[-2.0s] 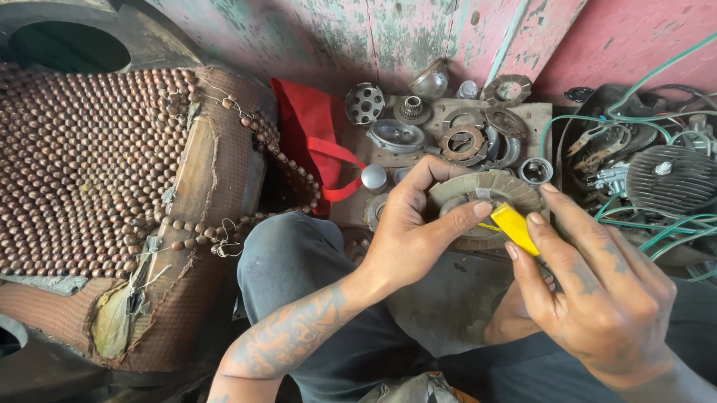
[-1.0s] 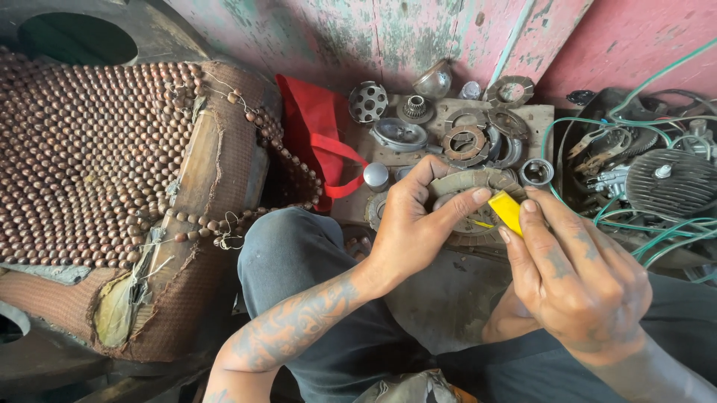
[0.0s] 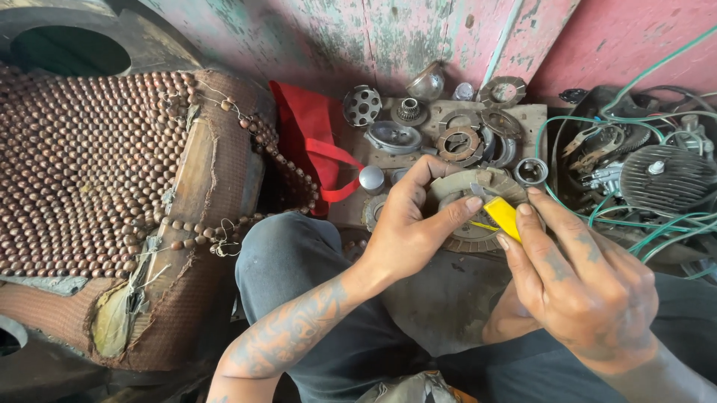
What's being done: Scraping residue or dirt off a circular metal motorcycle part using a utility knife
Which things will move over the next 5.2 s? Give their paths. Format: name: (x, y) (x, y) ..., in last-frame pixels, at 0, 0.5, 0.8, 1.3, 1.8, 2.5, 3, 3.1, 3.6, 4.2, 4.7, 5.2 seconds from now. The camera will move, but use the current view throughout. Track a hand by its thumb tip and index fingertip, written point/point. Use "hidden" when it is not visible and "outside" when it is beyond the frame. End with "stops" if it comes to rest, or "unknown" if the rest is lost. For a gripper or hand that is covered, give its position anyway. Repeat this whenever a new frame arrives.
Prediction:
grooved metal clutch ring: (481, 199) (470, 196) (467, 198) (476, 200) (470, 199) (472, 201) (476, 194) (473, 193) (468, 210) (476, 206) (469, 202) (485, 184)
yellow utility knife: (504, 218) (499, 220) (501, 219) (518, 224) (502, 225) (506, 219) (509, 219) (505, 220) (502, 217) (504, 228) (528, 210) (633, 213)
left hand: (476, 200)/(464, 187) (473, 202)/(459, 187) (472, 201)/(457, 196) (475, 199)/(461, 194) (474, 202)/(455, 189) (477, 197)/(447, 201) (477, 200)/(458, 183) (477, 202)/(457, 185) (475, 200)/(446, 208) (477, 208)/(459, 192) (481, 196)/(456, 204) (441, 164)/(441, 173)
right hand: (510, 236)/(523, 214) (509, 233)/(517, 213) (506, 235)/(515, 212) (520, 240)/(537, 217) (503, 236)/(520, 216) (506, 239)/(523, 210) (510, 231)/(528, 210) (507, 231)/(524, 210) (500, 234)/(519, 207) (504, 239)/(521, 220) (531, 230)/(551, 199) (642, 191)/(597, 183)

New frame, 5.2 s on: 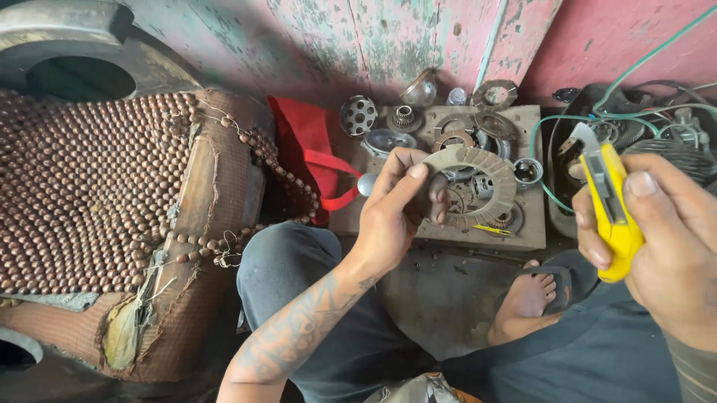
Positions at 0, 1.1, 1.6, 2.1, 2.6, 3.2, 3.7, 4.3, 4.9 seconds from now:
grooved metal clutch ring: (467, 186) (495, 218) (473, 205) (468, 201) (467, 200) (462, 195) stops
yellow utility knife: (611, 207) (565, 209) (533, 218) (497, 223) (492, 222) (487, 219) (482, 213) stops
left hand: (424, 169)/(425, 177) (450, 174)/(465, 186) (446, 185)/(457, 186) (460, 206)/(454, 186) (464, 205)/(451, 189) (460, 202)/(444, 202) (456, 197)/(435, 205) (460, 193)/(444, 198) (455, 197)/(436, 202)
right hand: (616, 186)/(577, 180) (527, 210)/(553, 222) (531, 232)/(555, 201) (500, 226)/(511, 209) (494, 227)/(508, 210) (488, 229)/(499, 207) (486, 224)/(497, 204) (488, 220)/(499, 198) (483, 224)/(493, 202)

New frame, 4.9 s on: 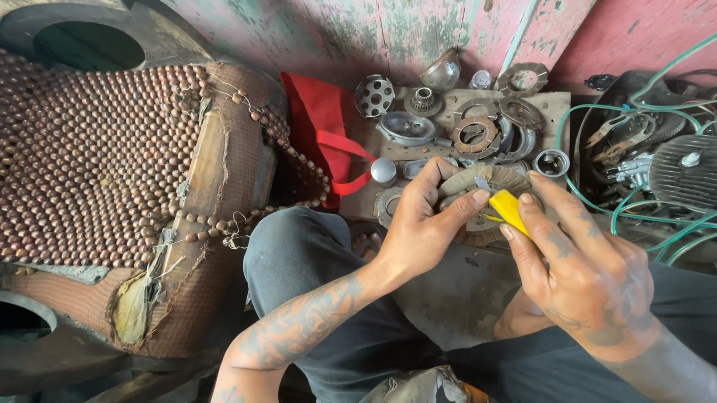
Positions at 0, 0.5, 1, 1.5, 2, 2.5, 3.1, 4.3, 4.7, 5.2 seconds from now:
grooved metal clutch ring: (487, 190) (491, 193) (488, 193) (487, 193) (489, 191) (491, 190) (502, 193) (504, 192) (503, 191) (501, 183)
left hand: (484, 193)/(462, 197) (487, 195)/(469, 194) (485, 193)/(465, 195) (483, 188)/(455, 199) (483, 189)/(465, 191) (478, 191)/(468, 186) (483, 192)/(472, 191) (484, 188)/(481, 192) (486, 188)/(485, 190) (485, 184)/(494, 163)

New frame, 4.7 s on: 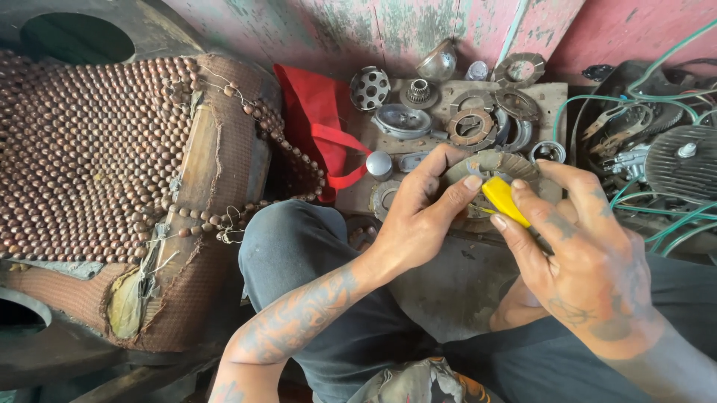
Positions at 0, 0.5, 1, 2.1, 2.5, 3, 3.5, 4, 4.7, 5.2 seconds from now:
grooved metal clutch ring: (494, 181) (492, 173) (495, 178) (469, 158) (511, 181) (498, 207) (493, 176) (486, 177) stops
yellow utility knife: (504, 200) (500, 199) (507, 199) (555, 240) (541, 200) (549, 203) (522, 209) (511, 206) stops
left hand: (477, 178)/(477, 180) (476, 174)/(486, 153) (479, 178)/(488, 159) (448, 157)/(460, 151) (459, 156)/(477, 163) (474, 179)/(500, 166) (467, 171)/(459, 175) (472, 179)/(451, 178) stops
right hand: (505, 217)/(517, 190) (502, 211)/(516, 189) (505, 211)/(522, 188) (556, 207)/(519, 215) (539, 214)/(564, 185) (543, 209)/(562, 190) (527, 217)/(539, 196) (517, 222)/(529, 200) (511, 219)/(527, 198) (510, 219)/(527, 196)

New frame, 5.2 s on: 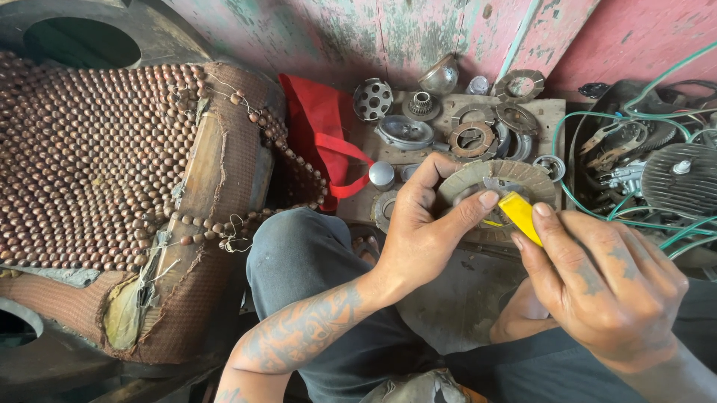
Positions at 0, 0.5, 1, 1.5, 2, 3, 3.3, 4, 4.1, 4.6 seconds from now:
left hand: (491, 196)/(468, 195) (491, 197)/(470, 195) (491, 199)/(474, 208) (491, 199)/(469, 192) (492, 200)/(469, 198) (495, 197)/(466, 205) (492, 190)/(458, 207) (490, 198)/(468, 189) (490, 197)/(465, 193) (492, 199)/(459, 208)

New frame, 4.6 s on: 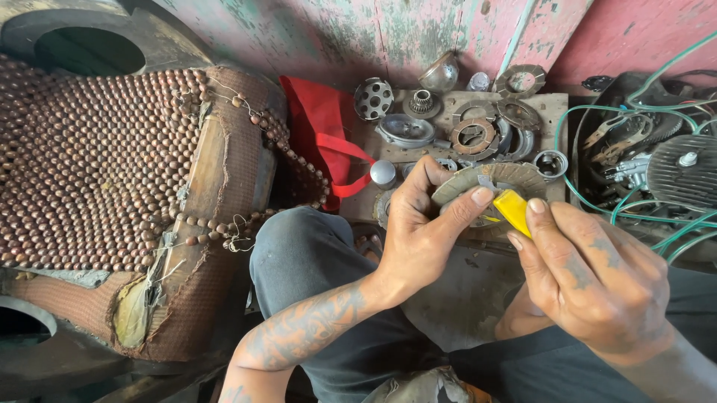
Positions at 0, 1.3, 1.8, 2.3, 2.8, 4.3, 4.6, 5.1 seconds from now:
grooved metal clutch ring: (491, 188) (488, 182) (488, 184) (498, 181) (491, 178) stops
left hand: (483, 193)/(451, 203) (479, 194)/(458, 188) (481, 194)/(449, 198) (483, 192)/(463, 193) (474, 190)/(454, 194) (473, 185)/(449, 187) stops
right hand: (518, 234)/(533, 207) (513, 235)/(527, 206) (511, 235)/(527, 206) (511, 231)/(528, 205) (504, 229)/(518, 200) (501, 224)/(522, 198) stops

